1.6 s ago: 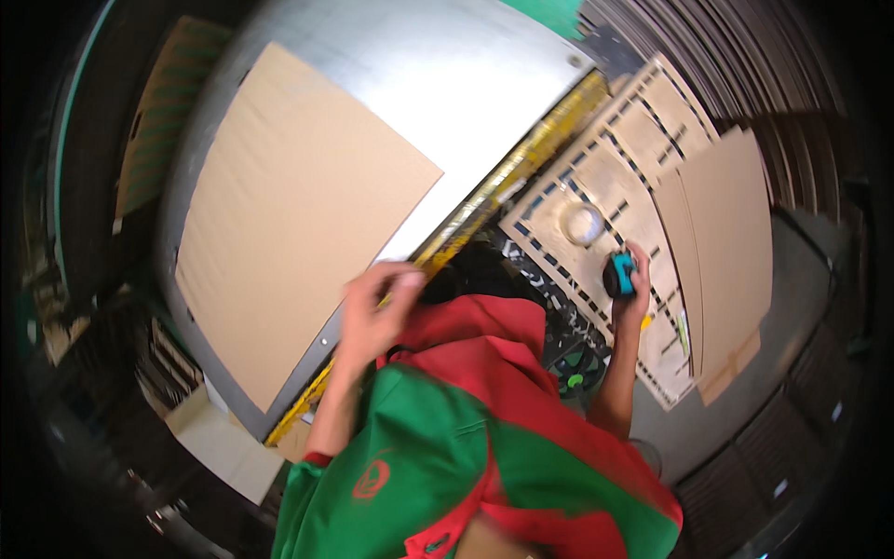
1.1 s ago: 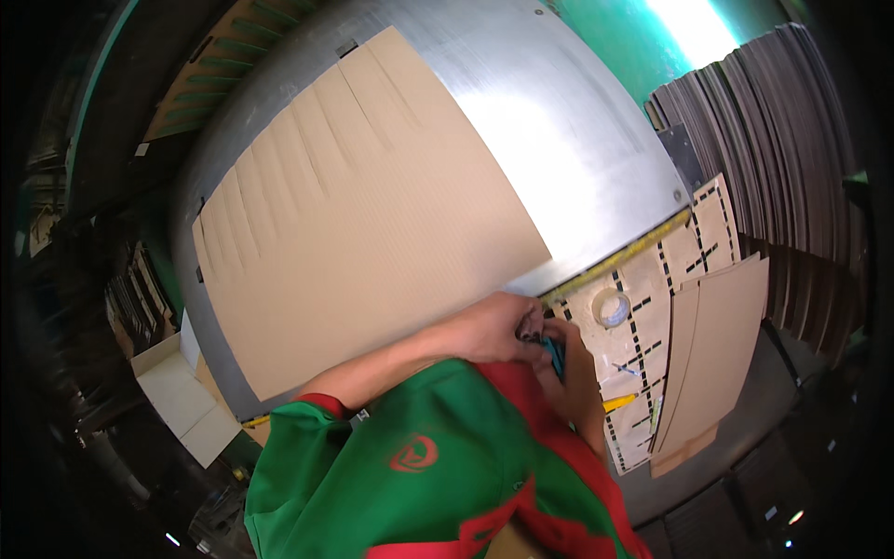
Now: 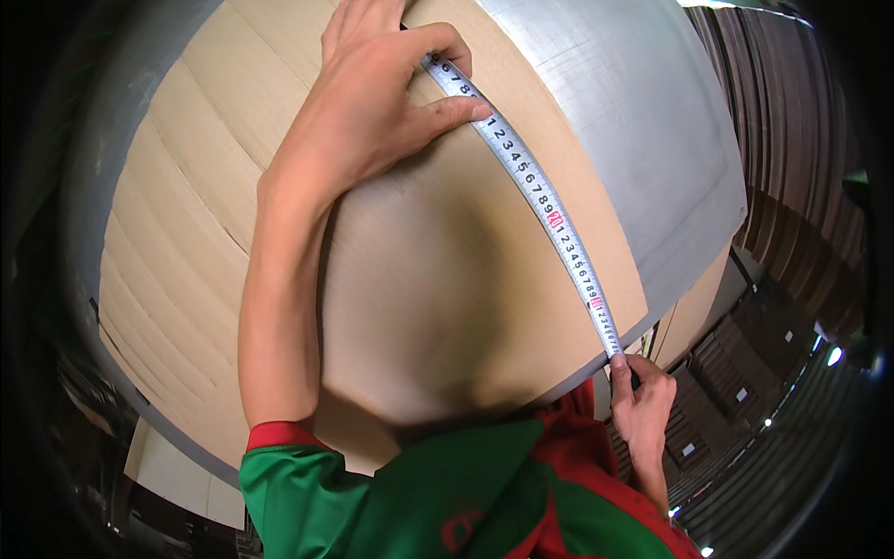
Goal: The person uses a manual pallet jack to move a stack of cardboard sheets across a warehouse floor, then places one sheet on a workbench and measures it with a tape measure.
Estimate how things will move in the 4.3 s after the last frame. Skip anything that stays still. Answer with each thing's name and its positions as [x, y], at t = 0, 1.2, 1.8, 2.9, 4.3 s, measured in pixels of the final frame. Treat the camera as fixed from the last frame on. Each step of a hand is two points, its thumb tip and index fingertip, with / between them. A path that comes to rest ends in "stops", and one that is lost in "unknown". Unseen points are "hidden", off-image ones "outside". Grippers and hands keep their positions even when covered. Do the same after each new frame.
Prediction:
teal and black tape measure: [555, 224] [544, 209] [528, 166] [513, 172] [644, 282]
left hand: [477, 117]/[457, 75] [468, 118]/[452, 82] [476, 103]/[460, 52] [457, 108]/[424, 61] [565, 138]/[564, 106]
right hand: [619, 359]/[621, 366] [619, 352]/[622, 359] [625, 315]/[629, 324] [626, 353]/[626, 354] [666, 351]/[669, 355]

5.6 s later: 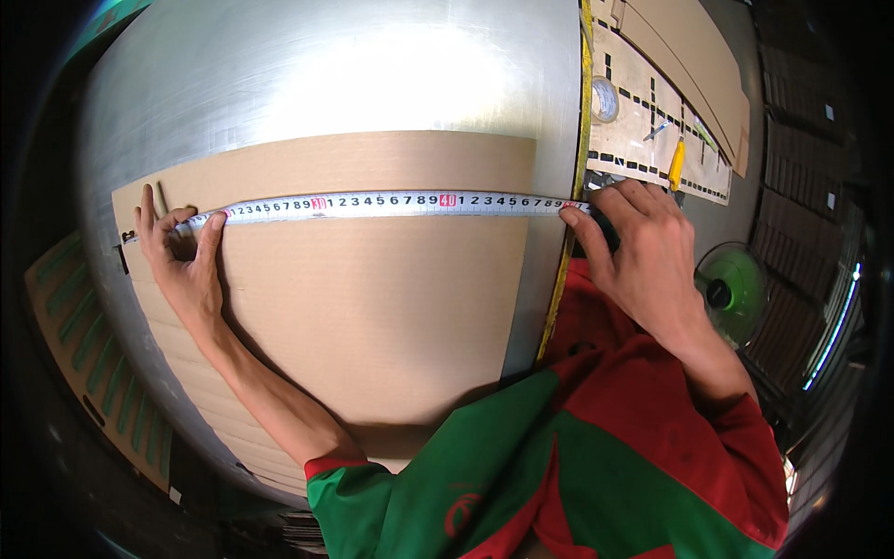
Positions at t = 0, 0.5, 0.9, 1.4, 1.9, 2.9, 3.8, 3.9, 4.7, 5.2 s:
teal and black tape measure: [391, 203] [391, 210] [303, 240] [164, 338] [175, 265] [110, 326] [215, 266] [214, 264] [224, 233] [222, 221]
left hand: [218, 212]/[191, 211] [214, 220]/[188, 218] [200, 244]/[169, 245] [124, 344]/[90, 356] [115, 348]/[107, 340] [84, 310]/[76, 302] [153, 274]/[145, 269] [151, 272]/[143, 268] [154, 240]/[144, 235] [151, 231]/[141, 230]
right hand: [576, 215]/[602, 213] [573, 220]/[598, 218] [555, 243]/[583, 239] [465, 379]/[507, 368] [301, 394]/[345, 384] [179, 367]/[194, 367] [321, 258]/[335, 256] [322, 256]/[337, 254] [329, 229]/[347, 229] [325, 202]/[343, 202]

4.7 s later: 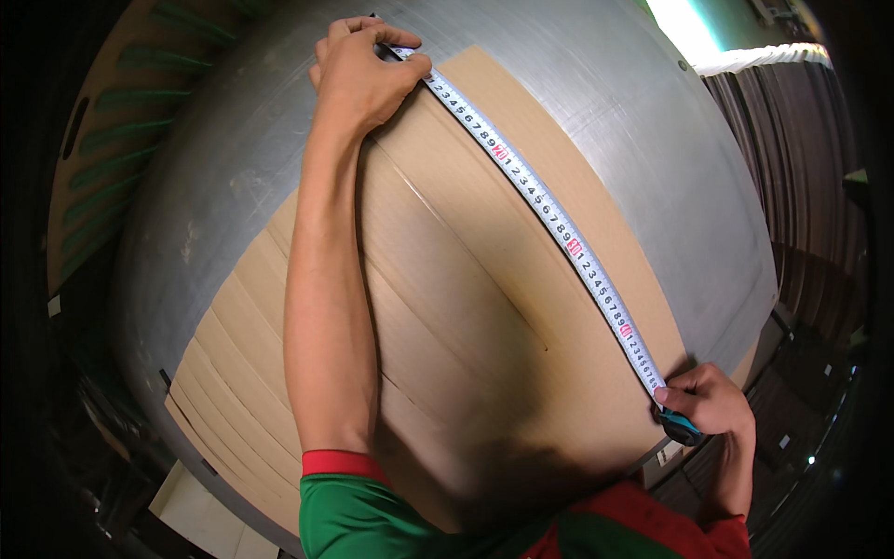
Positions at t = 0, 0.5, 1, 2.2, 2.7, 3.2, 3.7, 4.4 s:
teal and black tape measure: [556, 224] [568, 206] [564, 191] [562, 189] [517, 181] [506, 172] [513, 168] [547, 170]
left hand: [412, 64]/[403, 45] [421, 55]/[405, 37] [430, 52]/[416, 36] [428, 53]/[413, 36] [389, 55]/[378, 34] [384, 52]/[374, 34] [387, 49]/[377, 32] [413, 46]/[403, 26]
right hand: [658, 391]/[661, 406] [673, 351]/[684, 370] [649, 323]/[645, 262] [642, 320]/[636, 262] [634, 352]/[622, 284] [632, 346]/[619, 280] [638, 341]/[625, 277] [648, 319]/[638, 262]

